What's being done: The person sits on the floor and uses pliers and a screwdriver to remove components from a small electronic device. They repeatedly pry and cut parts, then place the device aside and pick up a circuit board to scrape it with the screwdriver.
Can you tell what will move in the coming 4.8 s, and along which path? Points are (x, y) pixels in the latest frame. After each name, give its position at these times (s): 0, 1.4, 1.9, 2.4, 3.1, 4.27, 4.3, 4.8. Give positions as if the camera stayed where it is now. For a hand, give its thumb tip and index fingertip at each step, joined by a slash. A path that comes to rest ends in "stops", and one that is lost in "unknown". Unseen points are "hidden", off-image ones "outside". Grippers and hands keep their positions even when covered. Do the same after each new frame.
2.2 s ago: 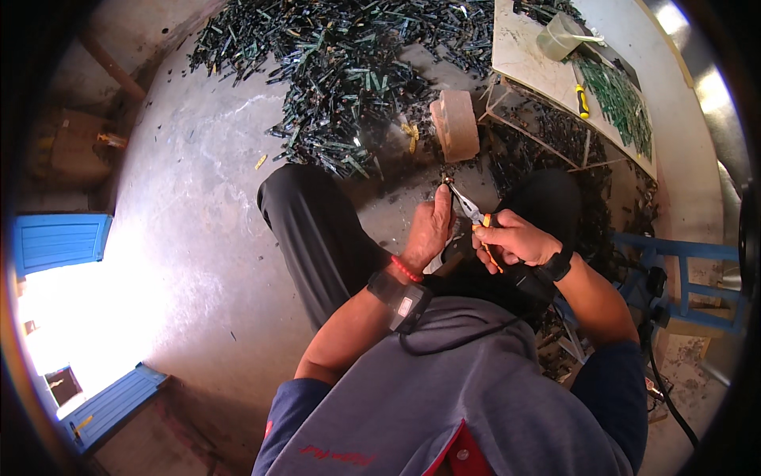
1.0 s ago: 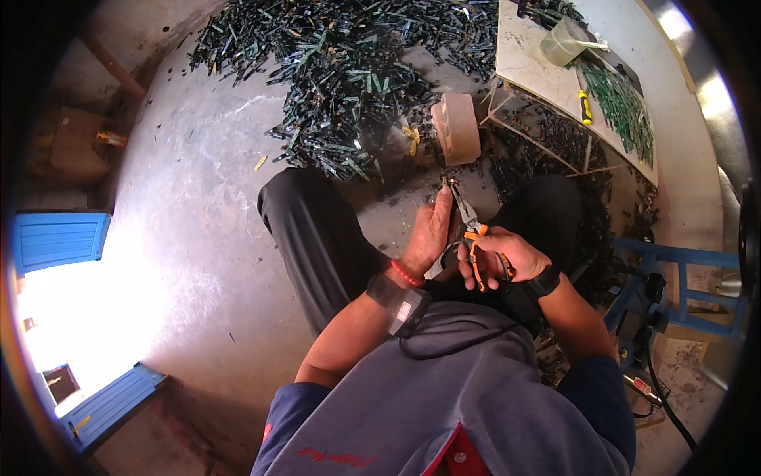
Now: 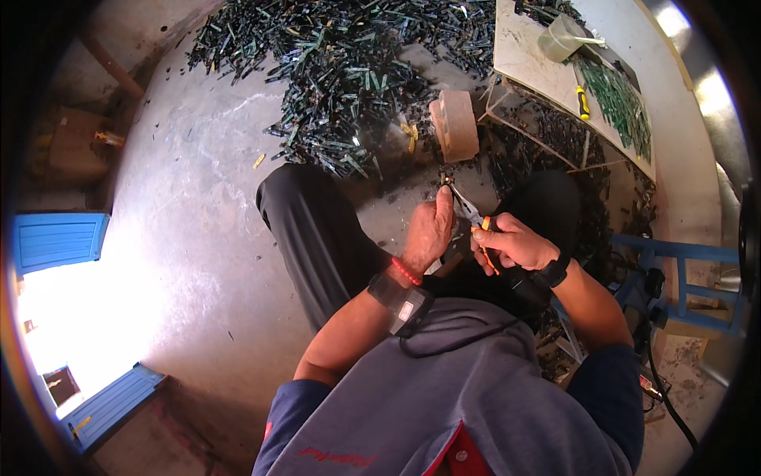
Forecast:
orange-handled needle-nose pliers: (478, 221) (501, 158) (499, 159) (487, 205) (471, 211) stops
slim black electronic device: (452, 207) (459, 203) (458, 203) (447, 195) (448, 191) (447, 185) stops
right hand: (476, 233)/(478, 249) (478, 173)/(475, 167) (479, 172)/(474, 167) (481, 230)/(479, 230) (475, 233)/(482, 225) (478, 230)/(485, 213) (478, 230)/(486, 213) (474, 237)/(484, 227)

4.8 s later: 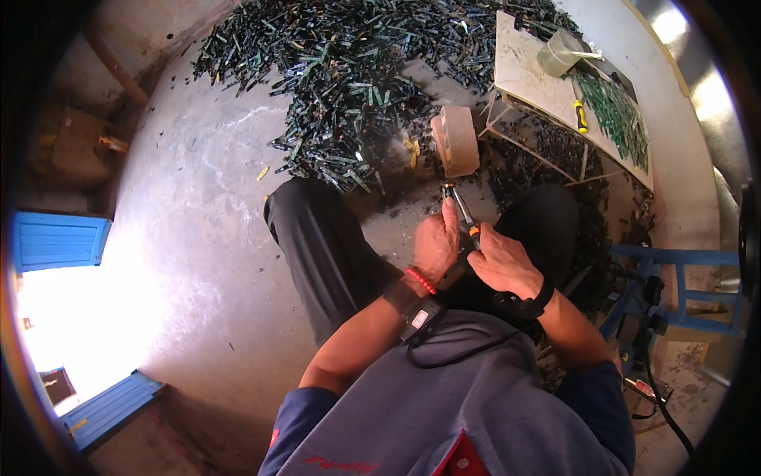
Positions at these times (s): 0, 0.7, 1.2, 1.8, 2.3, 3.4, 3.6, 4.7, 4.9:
right hand: (476, 251)/(485, 241) (467, 255)/(473, 243) (469, 258)/(476, 246) (473, 260)/(480, 245) (473, 259)/(484, 233) (473, 255)/(475, 256) (474, 258)/(477, 258) (481, 251)/(483, 262) (486, 249)/(492, 244)

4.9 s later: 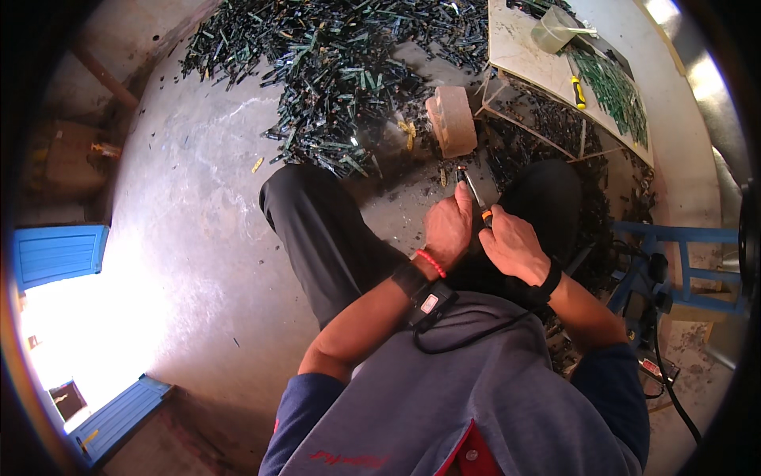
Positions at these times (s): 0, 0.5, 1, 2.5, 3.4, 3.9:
orange-handled needle-nose pliers: (484, 211) (499, 201) (503, 206) (512, 189) (511, 202) (510, 200)
slim black electronic device: (461, 181) (467, 200) (463, 195) hidden (468, 207) (463, 198)
right hand: (488, 227)/(494, 223) (499, 221)/(501, 211) (504, 224)/(492, 216) (528, 211)/(527, 178) (518, 216)/(521, 202) (510, 214)/(512, 209)

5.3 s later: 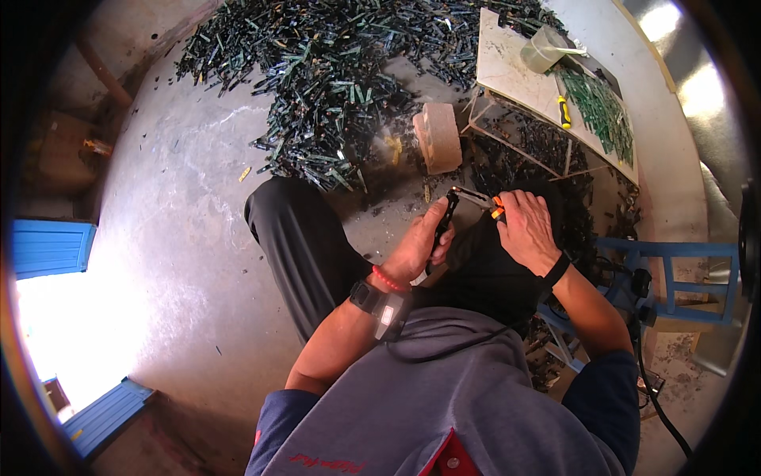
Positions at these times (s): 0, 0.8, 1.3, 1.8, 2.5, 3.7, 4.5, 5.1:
orange-handled needle-nose pliers: (493, 206) (493, 216) (495, 220) (476, 236) (460, 234) (454, 234) (456, 233) (461, 237)
right hand: (506, 224)/(506, 199) (499, 229)/(505, 214) (489, 239)/(487, 243) (480, 257)/(464, 265) (466, 249)/(443, 253) (463, 248)/(439, 248) (465, 244)/(444, 267) (459, 252)/(455, 265)

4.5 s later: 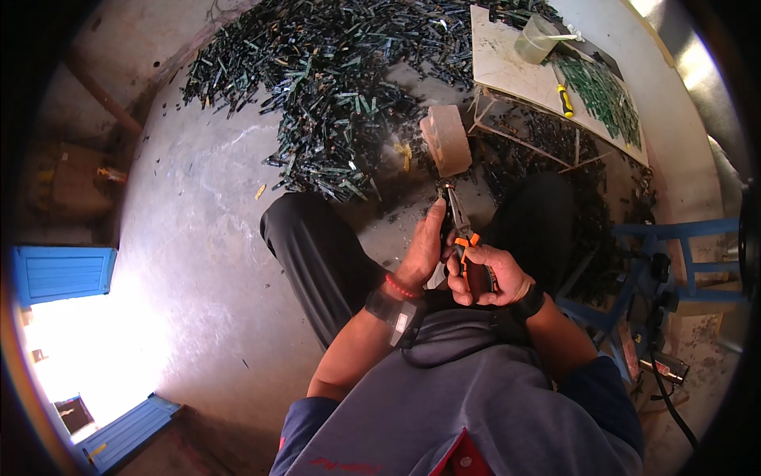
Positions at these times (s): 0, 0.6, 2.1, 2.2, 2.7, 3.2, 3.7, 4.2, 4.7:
slim black electronic device: (447, 217) (449, 217) (446, 211) (446, 211) (447, 206) (446, 197) (448, 199) stops
right hand: (475, 243)/(456, 268) (470, 253)/(468, 265) (469, 243)/(475, 234) (469, 244)/(476, 234) (464, 245)/(468, 239) (461, 249)/(462, 253) (468, 254)/(473, 264) stops

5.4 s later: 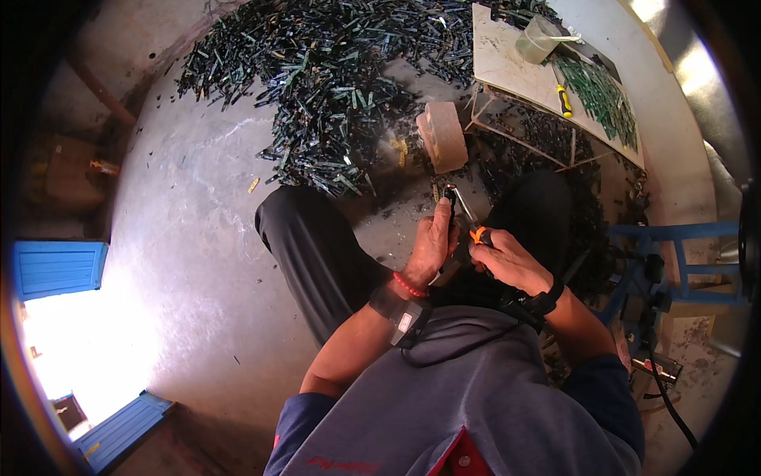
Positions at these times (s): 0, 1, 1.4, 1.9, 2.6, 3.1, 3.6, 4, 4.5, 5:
orange-handled needle-nose pliers: (477, 230) (479, 227) (488, 229) (508, 226) (510, 228) stops
slim black electronic device: (451, 207) (450, 205) (452, 205) (464, 216) stops
left hand: (442, 198)/(450, 239) (442, 197)/(447, 240) (450, 200)/(449, 243) (460, 210)/(451, 249) (462, 210)/(454, 251) (464, 212)/(453, 252) (466, 217)/(453, 253) (466, 220)/(453, 252) (464, 237)/(462, 238) (469, 217)/(455, 253)
right hand: (476, 249)/(483, 259) (478, 245)/(489, 240) (489, 250)/(495, 259) (521, 249)/(515, 255) (524, 251)/(520, 255) (526, 252)/(521, 256) (532, 245)/(526, 251) (532, 241)/(529, 251) (537, 240)/(532, 252) (530, 238)/(529, 253)

